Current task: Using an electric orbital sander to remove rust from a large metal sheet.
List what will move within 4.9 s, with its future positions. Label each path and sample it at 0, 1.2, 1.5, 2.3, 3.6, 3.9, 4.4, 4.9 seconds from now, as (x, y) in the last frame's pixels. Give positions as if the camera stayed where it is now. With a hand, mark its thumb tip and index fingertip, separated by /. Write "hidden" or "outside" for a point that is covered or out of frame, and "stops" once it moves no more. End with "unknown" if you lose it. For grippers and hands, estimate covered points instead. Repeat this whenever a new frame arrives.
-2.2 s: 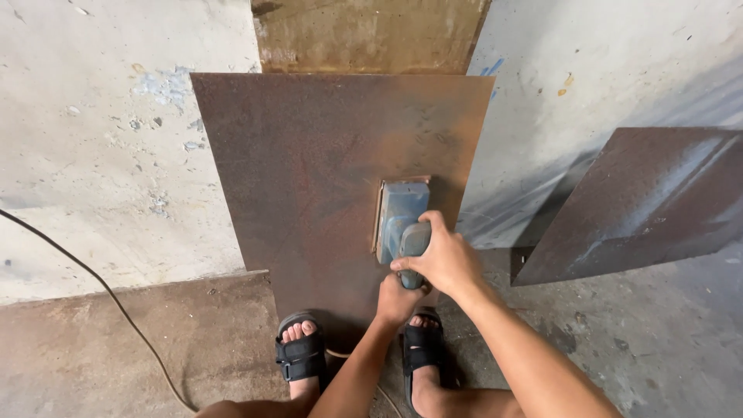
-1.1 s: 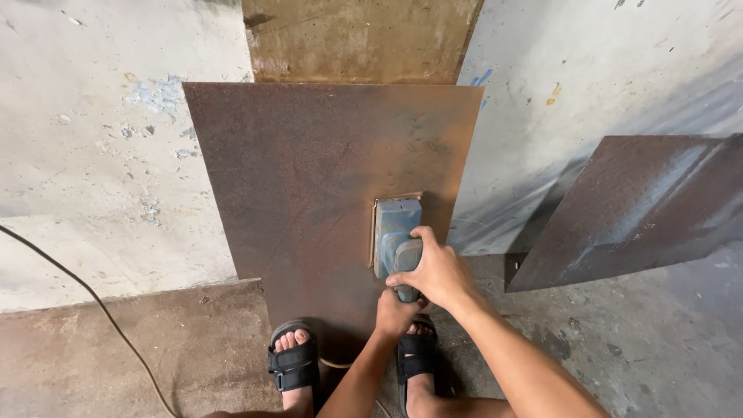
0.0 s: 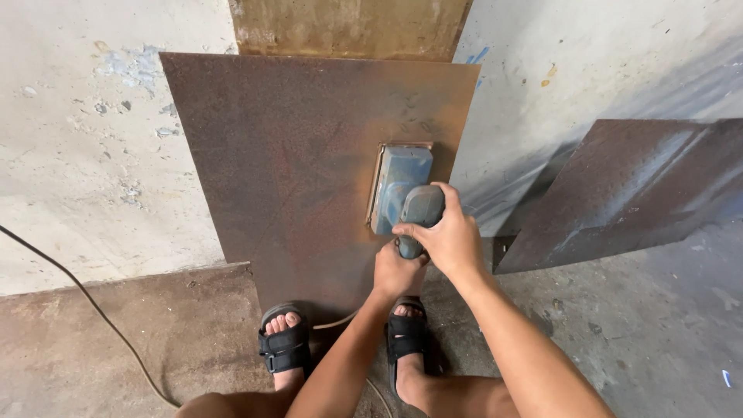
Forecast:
blue-grey electric orbital sander: (407, 196) (401, 204) (403, 192) (393, 209) (401, 196) (415, 182) (426, 171) (428, 180)
left hand: (428, 257)/(415, 250) (423, 266)/(408, 259) (421, 255)/(408, 249) (422, 269)/(407, 262) (425, 260)/(412, 255) (433, 246)/(421, 239) (435, 237)/(425, 228) (433, 248)/(426, 238)
right hand: (391, 223)/(437, 183) (386, 231)/(427, 199) (388, 218)/(430, 186) (378, 239)/(414, 200) (389, 220)/(428, 185) (403, 201)/(450, 170) (420, 186)/(470, 160) (421, 196)/(470, 167)

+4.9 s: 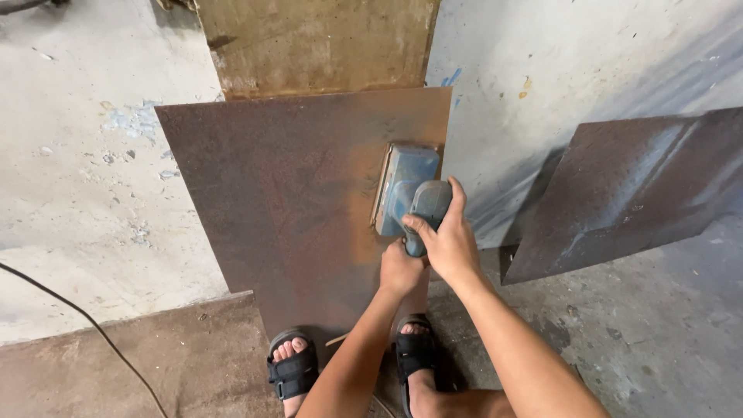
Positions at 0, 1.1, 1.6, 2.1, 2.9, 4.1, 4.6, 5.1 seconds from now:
blue-grey electric orbital sander: (414, 195) (429, 184) (448, 192) (432, 208) (425, 226) (430, 225) (428, 229) (432, 231)
left hand: (427, 260)/(420, 251) (461, 251)/(450, 252) (463, 261)/(448, 262) (334, 289)/(324, 275) (284, 279)/(278, 268) (282, 289)/(271, 279) (281, 307)/(267, 297) (291, 304)/(278, 295)
right hand: (404, 211)/(452, 179) (424, 199)/(479, 164) (442, 201)/(498, 177) (424, 219)/(469, 199) (415, 244)/(452, 221) (421, 238)/(458, 220) (421, 243)/(457, 226) (424, 244)/(461, 227)

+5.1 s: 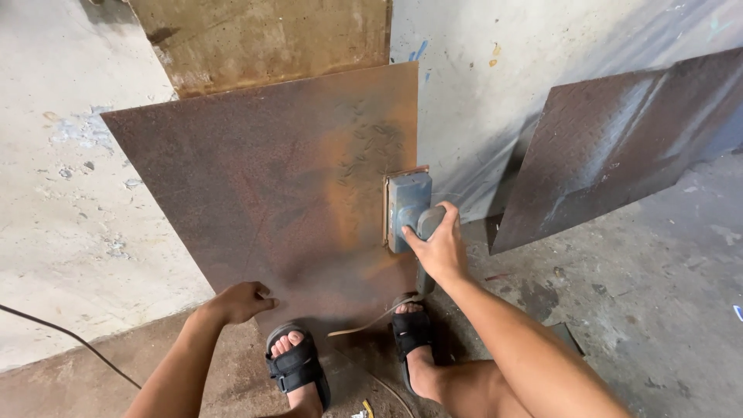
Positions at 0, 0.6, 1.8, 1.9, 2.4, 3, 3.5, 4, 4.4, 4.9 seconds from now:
blue-grey electric orbital sander: (412, 215) (423, 213) (404, 224) (409, 222) (406, 227) (412, 220) (405, 223) (399, 230) (403, 228) (391, 228)
left hand: (280, 303)/(266, 295) (272, 305)/(258, 297) (275, 286)/(266, 277) (276, 272)/(269, 261) (295, 247)/(307, 203) (288, 259)/(305, 211) (281, 269)/(297, 223) (281, 269)/(295, 223) (278, 271)/(294, 225) (311, 239)/(334, 197)
right hand: (405, 229)/(440, 208) (416, 224)/(451, 204) (397, 240)/(432, 219) (402, 239)/(435, 218) (398, 246)/(431, 224) (403, 236)/(439, 217) (397, 242)/(432, 220) (391, 245)/(427, 226) (395, 245)/(430, 224) (380, 245)/(416, 221)

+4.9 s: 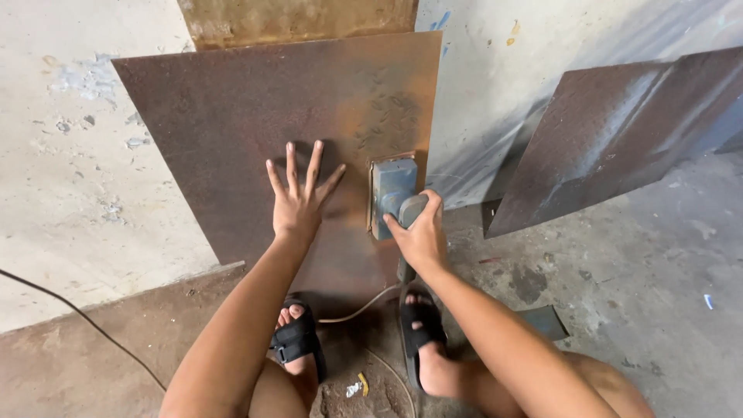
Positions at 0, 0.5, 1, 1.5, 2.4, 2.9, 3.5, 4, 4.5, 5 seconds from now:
blue-grey electric orbital sander: (397, 202) (401, 195) (399, 207) (410, 200) (409, 201) (415, 199) (402, 208) (406, 211) stops
left hand: (314, 212)/(339, 169) (327, 219)/(339, 157) (328, 211)/(337, 145) (325, 218)/(331, 159) (315, 222)/(320, 162) (312, 225)/(320, 162) (316, 222)/(319, 163) (313, 225)/(313, 170) stops
right hand: (386, 218)/(422, 196) (392, 221)/(423, 196) (389, 227)/(419, 209) (400, 220)/(434, 199) (398, 221)/(433, 200) (404, 221)/(439, 199) (391, 230)/(422, 208) (395, 231)/(427, 212) stops

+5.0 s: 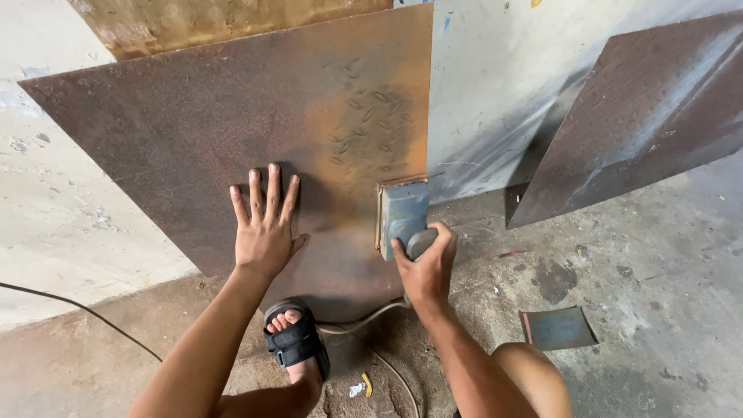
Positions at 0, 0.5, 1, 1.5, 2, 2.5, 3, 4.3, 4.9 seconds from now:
blue-grey electric orbital sander: (406, 223) (408, 221) (402, 223) (398, 225) (390, 228) (409, 219) (410, 221) (411, 234) (417, 227)
right hand: (394, 245)/(431, 227) (395, 243)/(433, 225) (389, 247)/(426, 228) (384, 249)/(420, 228) (380, 253)/(414, 232) (398, 245)/(432, 223) (400, 246)/(432, 226) (399, 256)/(432, 238) (405, 249)/(441, 231)

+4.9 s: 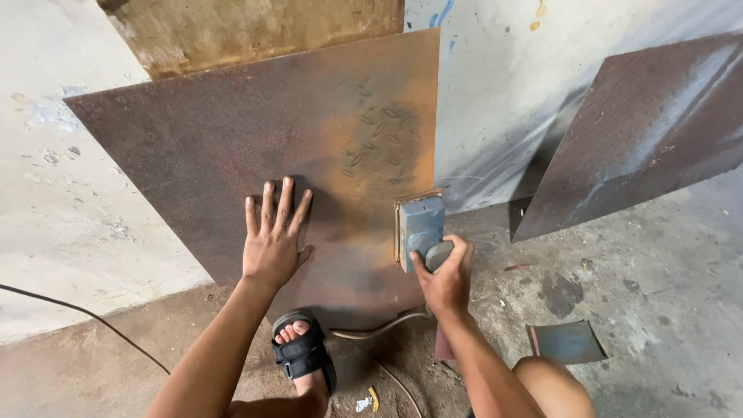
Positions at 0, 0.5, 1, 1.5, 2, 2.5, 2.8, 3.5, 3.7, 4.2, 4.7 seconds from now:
blue-grey electric orbital sander: (424, 236) (428, 234) (432, 231) (425, 233) (430, 228) (439, 224) (427, 233) (411, 225) (396, 238) (392, 236) (387, 233)
right hand: (411, 258)/(446, 239) (417, 257)/(451, 238) (422, 251)/(456, 234) (412, 256)/(446, 237) (420, 250)/(455, 232) (428, 246)/(466, 227) (417, 255)/(451, 237) (401, 248)/(435, 229) (386, 263)/(417, 244) (380, 261)/(413, 242) (376, 260)/(408, 237)

